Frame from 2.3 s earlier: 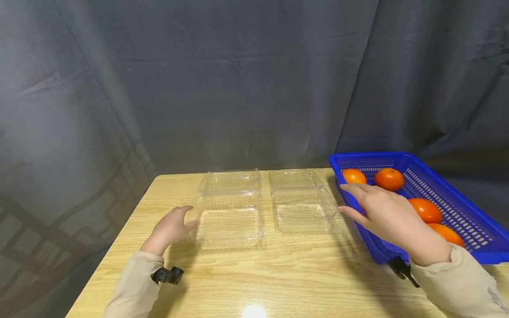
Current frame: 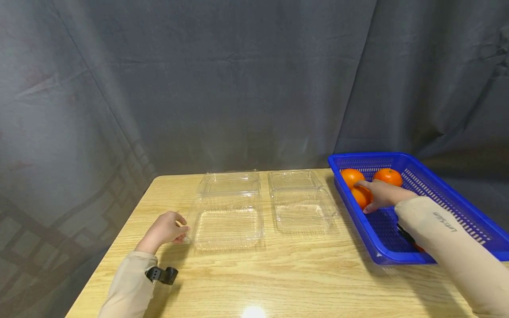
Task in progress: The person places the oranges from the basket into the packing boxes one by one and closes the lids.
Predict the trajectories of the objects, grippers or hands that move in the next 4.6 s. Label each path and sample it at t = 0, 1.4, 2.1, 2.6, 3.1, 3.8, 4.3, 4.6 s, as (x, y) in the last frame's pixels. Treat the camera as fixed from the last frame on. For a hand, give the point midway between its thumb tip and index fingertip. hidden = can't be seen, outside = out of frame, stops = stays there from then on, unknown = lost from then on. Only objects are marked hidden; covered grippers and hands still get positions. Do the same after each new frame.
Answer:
round orange: (363, 198) (363, 196) (366, 192) (369, 187) (369, 183) (369, 177) (368, 173) (365, 172)
right hand: (364, 200) (366, 198) (368, 192) (372, 190) (371, 186) (370, 180) (369, 176) (366, 174)

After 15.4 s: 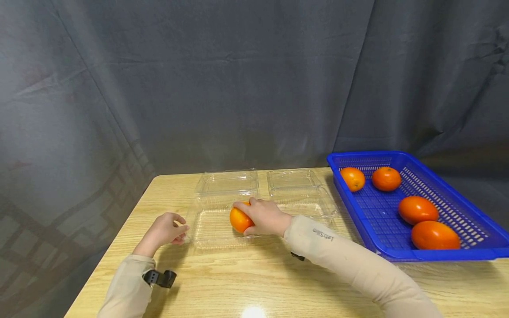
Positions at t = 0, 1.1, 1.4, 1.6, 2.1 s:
round orange: (243, 218) (243, 220) (243, 220) (241, 219) (235, 225)

